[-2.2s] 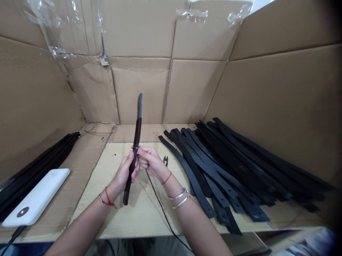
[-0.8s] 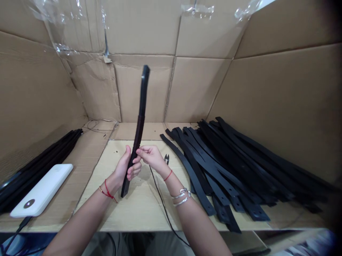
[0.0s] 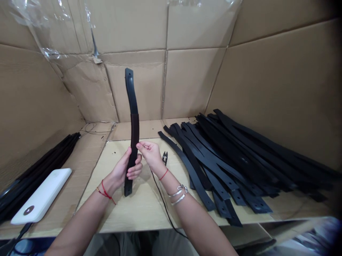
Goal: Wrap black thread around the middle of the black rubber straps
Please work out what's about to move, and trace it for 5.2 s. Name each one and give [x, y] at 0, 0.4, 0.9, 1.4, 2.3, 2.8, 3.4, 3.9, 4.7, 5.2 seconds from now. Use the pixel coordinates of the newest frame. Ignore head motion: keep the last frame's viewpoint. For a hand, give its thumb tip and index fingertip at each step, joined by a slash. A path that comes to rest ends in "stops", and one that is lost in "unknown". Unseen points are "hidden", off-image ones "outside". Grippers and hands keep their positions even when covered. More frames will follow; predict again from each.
black rubber strap with thread wrapping: [135, 131] [134, 133] [129, 132] [134, 136] [143, 131] [145, 129] [141, 130] [147, 129] [140, 128] [144, 129]
black thread: [162, 199] [161, 200] [159, 195] [155, 197] [160, 197] stops
left hand: [132, 147]/[137, 163] [132, 147]/[134, 161] [128, 145]/[132, 160] [129, 149]/[128, 171] [133, 146]/[139, 156] [137, 150]/[137, 156] [133, 148]/[135, 161] [138, 149]/[137, 157] [133, 147]/[140, 158] [136, 149]/[135, 155]
right hand: [136, 144]/[136, 147] [135, 144]/[137, 147] [135, 143]/[133, 145] [135, 148]/[126, 148] [137, 142]/[141, 150] [138, 142]/[139, 144] [138, 143]/[135, 144] [139, 141]/[143, 147] [137, 142]/[140, 150] [135, 143]/[133, 142]

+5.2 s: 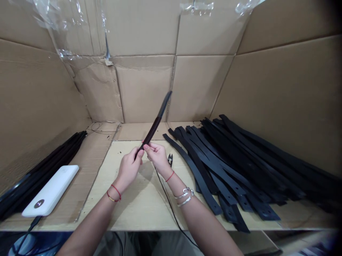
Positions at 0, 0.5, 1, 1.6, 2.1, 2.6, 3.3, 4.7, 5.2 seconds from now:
black rubber strap with thread wrapping: [153, 131] [153, 132] [148, 129] [147, 132] [150, 131] [144, 129] [143, 130] stops
left hand: [145, 150]/[143, 156] [143, 148]/[143, 157] [143, 149]/[147, 160] [135, 145]/[142, 162] [140, 147]/[143, 155] [135, 144]/[141, 159] [134, 146]/[140, 161] [136, 145]/[143, 156] [137, 145]/[144, 160]
right hand: [145, 144]/[141, 143] [146, 144]/[145, 148] [145, 145]/[144, 149] [145, 146]/[139, 147] [143, 146]/[142, 152] [141, 147]/[141, 156] [141, 147]/[138, 152] [143, 145]/[143, 154] [143, 144]/[142, 151]

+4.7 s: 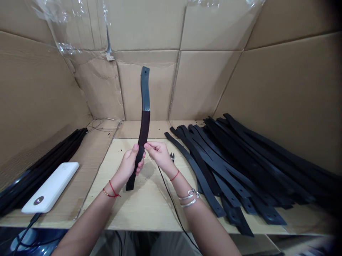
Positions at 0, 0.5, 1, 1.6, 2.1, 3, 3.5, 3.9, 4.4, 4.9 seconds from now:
black rubber strap with thread wrapping: [144, 128] [143, 130] [142, 130] [141, 130] [148, 134] [140, 129] [145, 130] [144, 127] [146, 129] [140, 129]
left hand: [137, 144]/[144, 155] [138, 144]/[145, 159] [136, 144]/[144, 159] [138, 144]/[143, 159] [142, 148]/[142, 170] [136, 145]/[137, 161] [136, 144]/[140, 164] [134, 143]/[143, 156] [142, 149]/[142, 165] [139, 144]/[143, 154]
right hand: [144, 144]/[144, 154] [144, 143]/[143, 150] [145, 142]/[145, 147] [146, 142]/[147, 146] [145, 149]/[135, 150] [140, 147]/[141, 148] [142, 147]/[142, 154] [143, 145]/[141, 150] [142, 147]/[140, 145] [144, 144]/[142, 142]

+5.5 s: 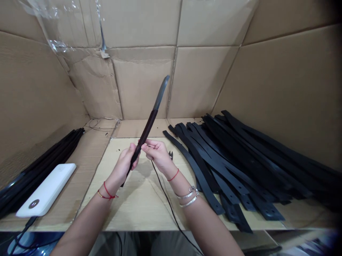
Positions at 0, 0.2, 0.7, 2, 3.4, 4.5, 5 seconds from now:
black rubber strap with thread wrapping: [148, 129] [139, 127] [135, 128] [141, 127] [139, 126] [140, 127] [147, 129]
left hand: [134, 143]/[138, 156] [132, 142]/[136, 157] [131, 141]/[134, 159] [133, 145]/[139, 160] [135, 145]/[141, 154] [131, 146]/[136, 161] [139, 149]/[142, 167]
right hand: [141, 146]/[137, 142] [140, 147]/[135, 141] [137, 147]/[135, 144] [139, 149]/[136, 143] [143, 144]/[143, 145] [140, 146]/[139, 144] [144, 150]/[139, 146]

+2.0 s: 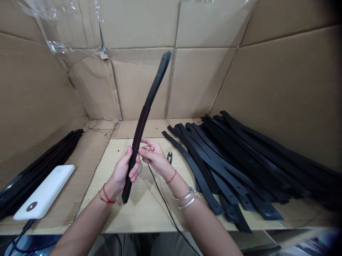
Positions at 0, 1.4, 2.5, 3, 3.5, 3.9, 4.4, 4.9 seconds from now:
black rubber strap with thread wrapping: [141, 127] [138, 126] [139, 127] [146, 129] [149, 131] [142, 132] [148, 130] [146, 128]
left hand: [132, 146]/[138, 161] [134, 146]/[140, 154] [131, 146]/[136, 162] [139, 149]/[141, 168] [135, 151]/[133, 178] [140, 147]/[144, 153] [140, 154]/[148, 165] [139, 149]/[142, 157]
right hand: [139, 150]/[135, 143] [142, 145]/[143, 145] [140, 146]/[138, 144] [143, 150]/[138, 147] [141, 154]/[136, 151] [142, 144]/[143, 150] [148, 151]/[135, 148] [143, 146]/[138, 147]

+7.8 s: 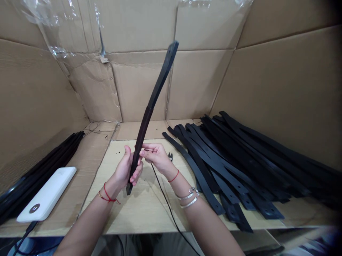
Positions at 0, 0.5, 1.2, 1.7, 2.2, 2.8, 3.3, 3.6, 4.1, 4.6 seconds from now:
black rubber strap with thread wrapping: [144, 127] [137, 125] [142, 127] [133, 131] [131, 131] [126, 135] [125, 130] [122, 130] [120, 129] [115, 129]
black thread: [166, 200] [165, 198] [166, 198] [164, 198] [166, 199] [159, 204] [151, 206] [151, 204] stops
small black thread snips: [170, 157] [170, 157] [170, 157] [170, 157] [170, 157] [170, 157] [161, 157] [158, 157] [150, 149] [135, 154]
left hand: [129, 144]/[139, 163] [138, 149]/[141, 156] [138, 149]/[139, 149] [138, 148]/[142, 144] [137, 146]/[140, 146] [136, 145]/[137, 145] [132, 145]/[135, 146] [129, 144]/[134, 145] [127, 144]/[132, 144] [122, 142]/[128, 142]
right hand: [139, 153]/[133, 147] [140, 147]/[136, 146] [144, 144]/[143, 143] [137, 150]/[138, 151] [145, 147]/[144, 151] [135, 152]/[136, 150] unknown

